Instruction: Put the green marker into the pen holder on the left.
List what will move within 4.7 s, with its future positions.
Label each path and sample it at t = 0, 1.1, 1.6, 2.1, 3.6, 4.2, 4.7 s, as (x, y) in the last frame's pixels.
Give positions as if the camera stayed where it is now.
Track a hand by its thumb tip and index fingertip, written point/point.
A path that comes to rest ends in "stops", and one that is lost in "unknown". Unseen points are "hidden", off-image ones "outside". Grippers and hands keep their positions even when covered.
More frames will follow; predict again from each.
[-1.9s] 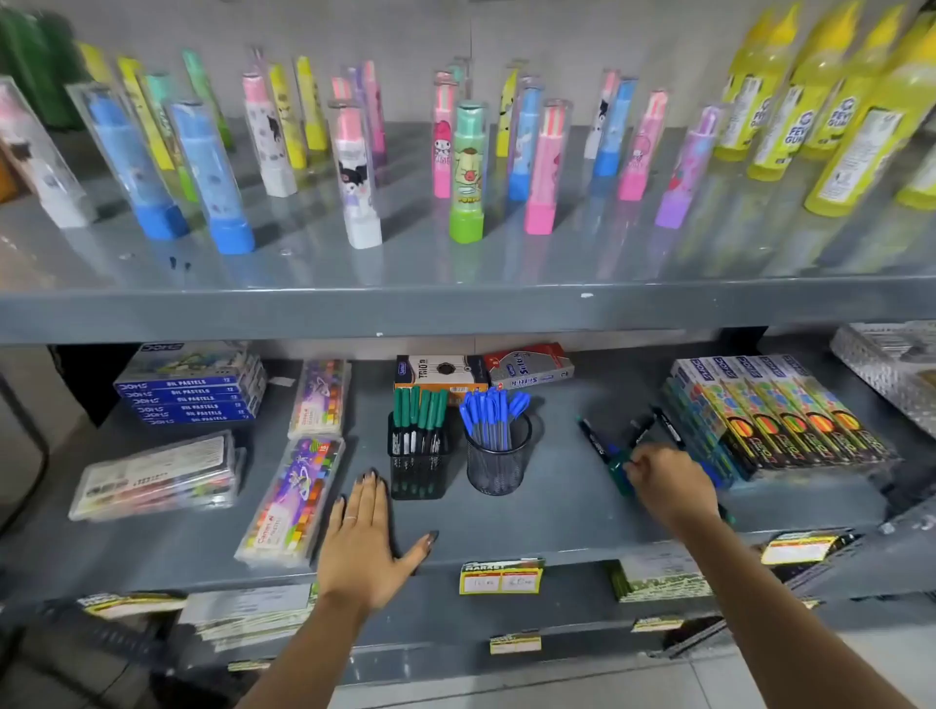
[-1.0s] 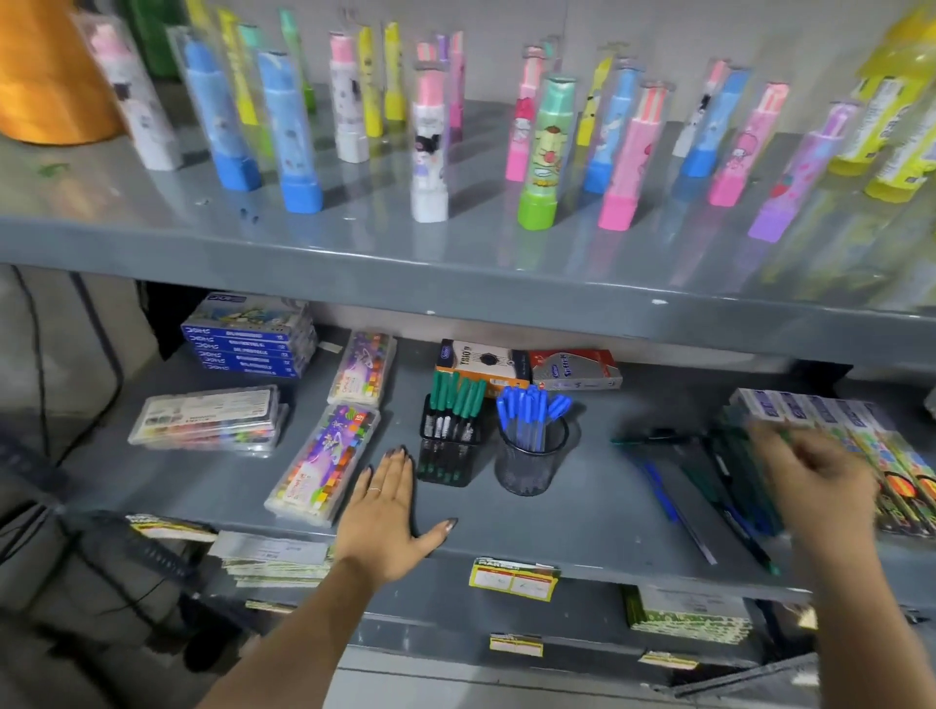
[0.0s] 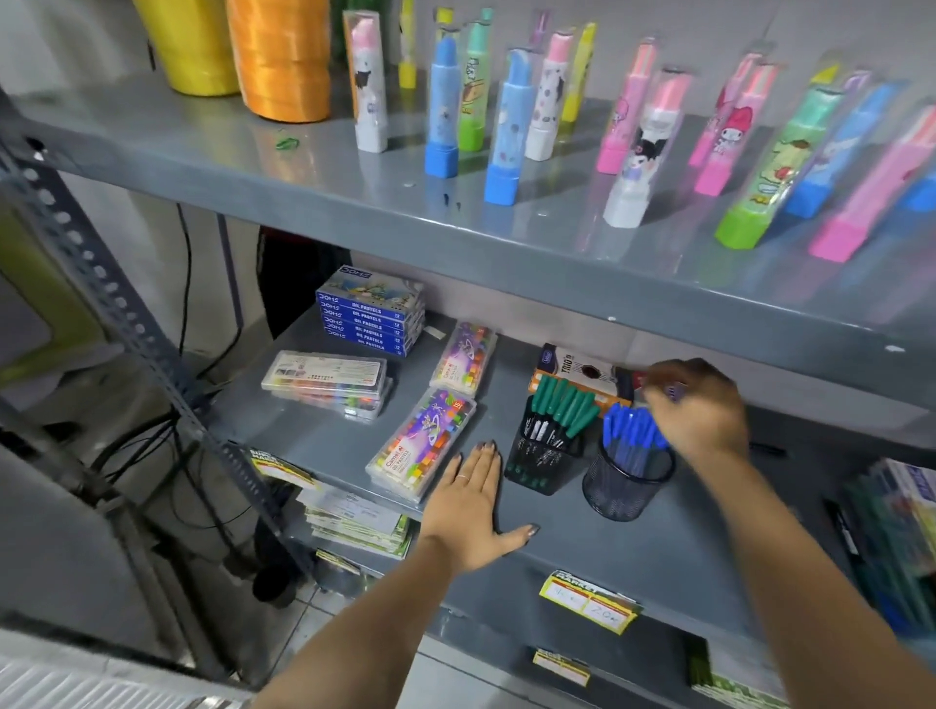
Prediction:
green marker: (763, 449) (745, 441) (785, 412) (554, 412) hidden hidden hidden
green marker: (852, 581) (852, 581) (852, 581) (852, 581) outside (596, 380) (582, 422)
right hand: (653, 380)/(645, 382) (738, 449)/(722, 433) (793, 383)/(796, 385) (547, 406)/(559, 379) (902, 584)/(935, 572) (556, 400)/(604, 339) (577, 402)/(573, 378)

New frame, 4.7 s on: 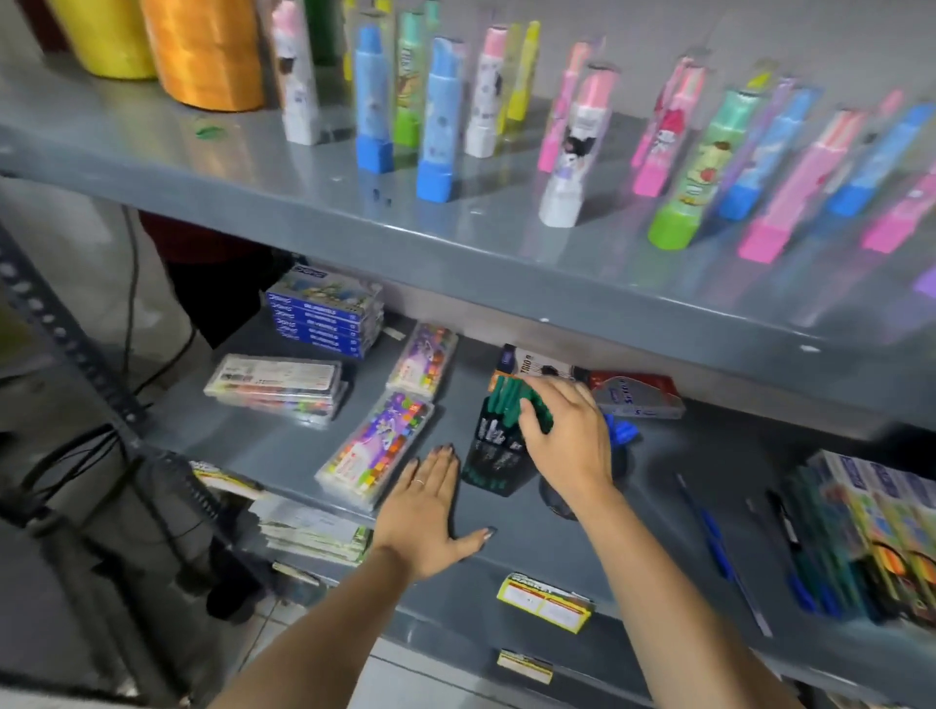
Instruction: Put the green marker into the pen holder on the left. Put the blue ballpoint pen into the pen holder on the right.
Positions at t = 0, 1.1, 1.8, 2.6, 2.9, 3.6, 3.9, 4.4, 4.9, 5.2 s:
green marker: (785, 525) (806, 525) (517, 395) hidden hidden hidden hidden hidden hidden hidden
blue ballpoint pen: (699, 507) (699, 507) (699, 507) (699, 507) (698, 514) (633, 420) (592, 435) hidden hidden hidden
blue ballpoint pen: (741, 591) (741, 591) (741, 591) (741, 591) (741, 591) (741, 591) (741, 591) (741, 591) (647, 525) (638, 421)
right hand: (530, 402)/(526, 378) (821, 545)/(825, 546) (519, 384)/(538, 374) (721, 551)/(732, 563) (734, 547)/(737, 556) (651, 398)/(673, 407) (591, 430)/(601, 430) (621, 523)/(631, 527) (646, 504)/(659, 470) (646, 422)/(667, 399)

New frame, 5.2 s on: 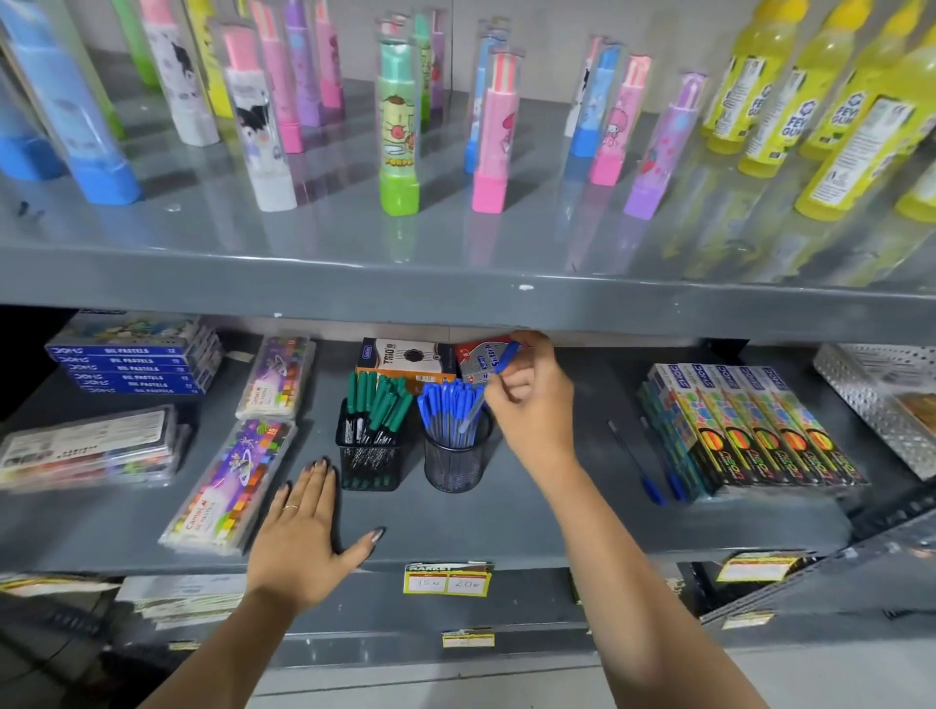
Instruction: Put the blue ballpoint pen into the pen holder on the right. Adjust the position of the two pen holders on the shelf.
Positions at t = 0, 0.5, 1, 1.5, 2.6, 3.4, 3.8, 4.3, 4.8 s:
blue ballpoint pen: (635, 462) (635, 462) (629, 456) (512, 376) hidden hidden hidden hidden hidden
blue ballpoint pen: (665, 465) (665, 465) (665, 465) (665, 465) (657, 446) (591, 412) (476, 400) hidden hidden
left hand: (375, 526)/(325, 466) (375, 527)/(324, 464) (374, 528)/(325, 463) (375, 525)/(324, 462) (374, 528)/(326, 465) (373, 526)/(324, 465) (374, 527)/(326, 466) (376, 526)/(324, 463) (414, 456)/(353, 422)
right hand: (493, 382)/(503, 357) (544, 424)/(547, 400) (646, 486)/(638, 488) (539, 347)/(555, 339) (662, 480)/(673, 466) (642, 403)/(647, 383) (493, 378)/(505, 378) (471, 421)/(500, 376) (436, 478)/(477, 408)

